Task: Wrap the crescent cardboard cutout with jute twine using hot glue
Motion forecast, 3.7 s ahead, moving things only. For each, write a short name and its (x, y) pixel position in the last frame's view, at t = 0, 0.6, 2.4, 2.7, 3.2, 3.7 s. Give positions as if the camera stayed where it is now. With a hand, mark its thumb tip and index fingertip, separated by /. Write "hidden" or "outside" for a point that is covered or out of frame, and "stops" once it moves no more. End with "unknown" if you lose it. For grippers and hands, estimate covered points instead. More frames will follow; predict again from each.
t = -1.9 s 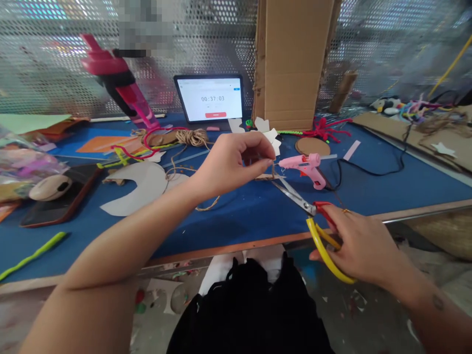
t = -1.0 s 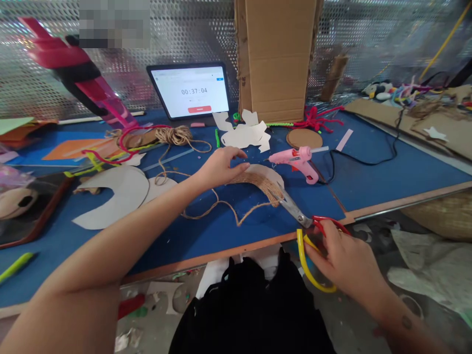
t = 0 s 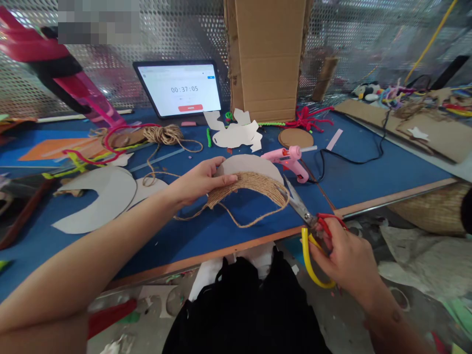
scissors with red and yellow handles: (310, 221) (303, 230) (309, 225) stops
twine-covered cardboard crescent: (249, 177) (241, 189) hidden (239, 192) stops
jute twine strand: (232, 217) (233, 229) hidden (234, 233) (235, 232) (219, 200)
left hand: (242, 179)/(235, 175) (232, 196)/(222, 189) unknown
right hand: (311, 239)/(318, 223) (302, 246)/(311, 226) (299, 244)/(321, 215) (306, 238)/(319, 217) (303, 237)/(318, 219) (307, 231)/(316, 221)

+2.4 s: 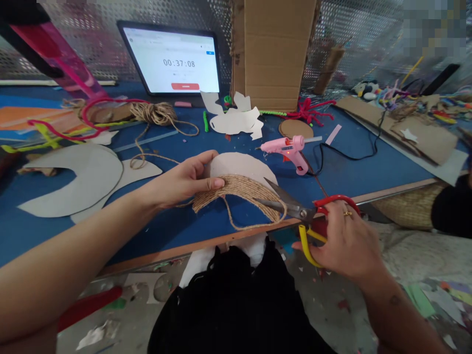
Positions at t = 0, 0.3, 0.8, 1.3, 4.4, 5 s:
scissors with red and yellow handles: (307, 215) (305, 215) (303, 214) (304, 214) (274, 178) (274, 178)
twine-covered cardboard crescent: hidden (240, 179) (240, 178) (239, 177) (212, 165) (212, 165)
jute twine strand: hidden (230, 221) (231, 221) (216, 189) stops
right hand: (296, 233)/(319, 205) (305, 227)/(318, 208) (302, 226)/(315, 210) (305, 221)/(314, 211) unknown

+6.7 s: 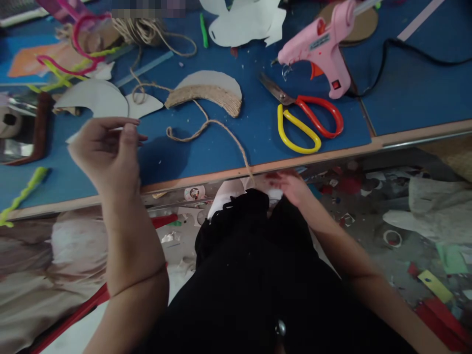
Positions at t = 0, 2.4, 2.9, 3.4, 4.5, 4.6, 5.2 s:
right hand: (262, 181)/(260, 174) (289, 205)/(288, 199) unknown

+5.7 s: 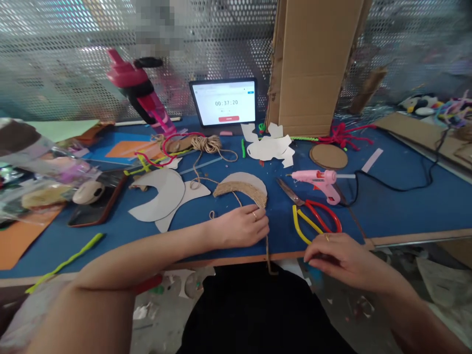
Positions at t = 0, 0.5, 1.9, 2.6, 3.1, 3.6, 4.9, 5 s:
twine-covered cardboard crescent: (243, 186) (243, 186) (252, 209) (254, 215) stops
pink hot glue gun: (319, 180) (319, 180) (319, 180) (319, 180) (319, 180) (319, 180) (314, 209) (313, 209)
jute twine strand: (254, 218) (202, 177) hidden (212, 191) (235, 243) (228, 232) (209, 217) (209, 217)
left hand: (263, 225)/(261, 226) (197, 167)/(199, 167) unknown
right hand: (311, 260)/(307, 263) (284, 215)/(284, 214) (262, 229)/(256, 202) (275, 213)/(274, 200) (261, 230)/(258, 220) (304, 218)/(306, 221) (312, 214)/(310, 209) (312, 213)/(310, 211)

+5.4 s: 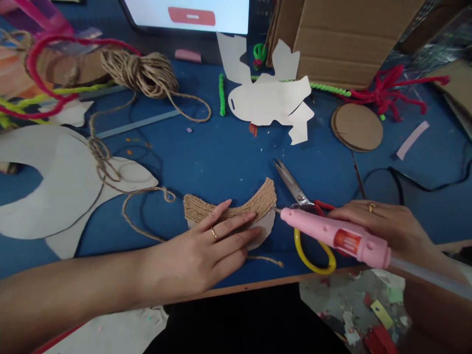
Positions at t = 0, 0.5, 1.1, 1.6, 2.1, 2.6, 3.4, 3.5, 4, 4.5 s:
pink hot glue gun: (336, 235) (334, 247) (337, 230) (338, 230) (337, 236) (329, 253) (336, 241) (332, 248) (333, 245) (326, 256)
right hand: (337, 230)/(329, 225) (335, 241)/(329, 233) (339, 233)/(336, 224) (341, 229)/(345, 232) (340, 236)/(347, 234) (332, 245)/(345, 247) (341, 238)/(350, 240) (337, 243)/(349, 244) (339, 240)/(348, 243) (331, 249)/(344, 251)

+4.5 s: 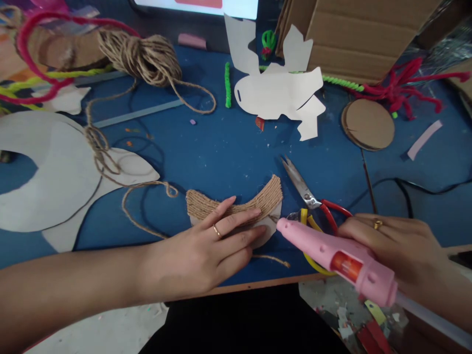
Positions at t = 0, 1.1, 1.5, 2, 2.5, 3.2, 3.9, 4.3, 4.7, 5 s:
pink hot glue gun: (338, 259) (335, 258) (351, 236) (340, 254) (325, 264) (332, 258) (391, 235) (382, 160) (369, 159) (377, 160)
left hand: (240, 257)/(257, 247) (240, 259)/(254, 251) (241, 259)/(254, 252) (240, 259)/(254, 251) (241, 257)/(253, 253) (241, 257)/(254, 253) (238, 258)/(251, 256) (236, 257)/(251, 254) (238, 257)/(248, 254) (242, 242)/(246, 244)
right hand: (340, 251)/(354, 253) (337, 251)/(356, 256) (355, 232)/(373, 243) (342, 257)/(356, 249) (329, 255)/(343, 257) (332, 255)/(348, 253) (359, 228)/(356, 217) (360, 174)/(356, 167) (366, 180)/(377, 171) (343, 226)/(354, 232)

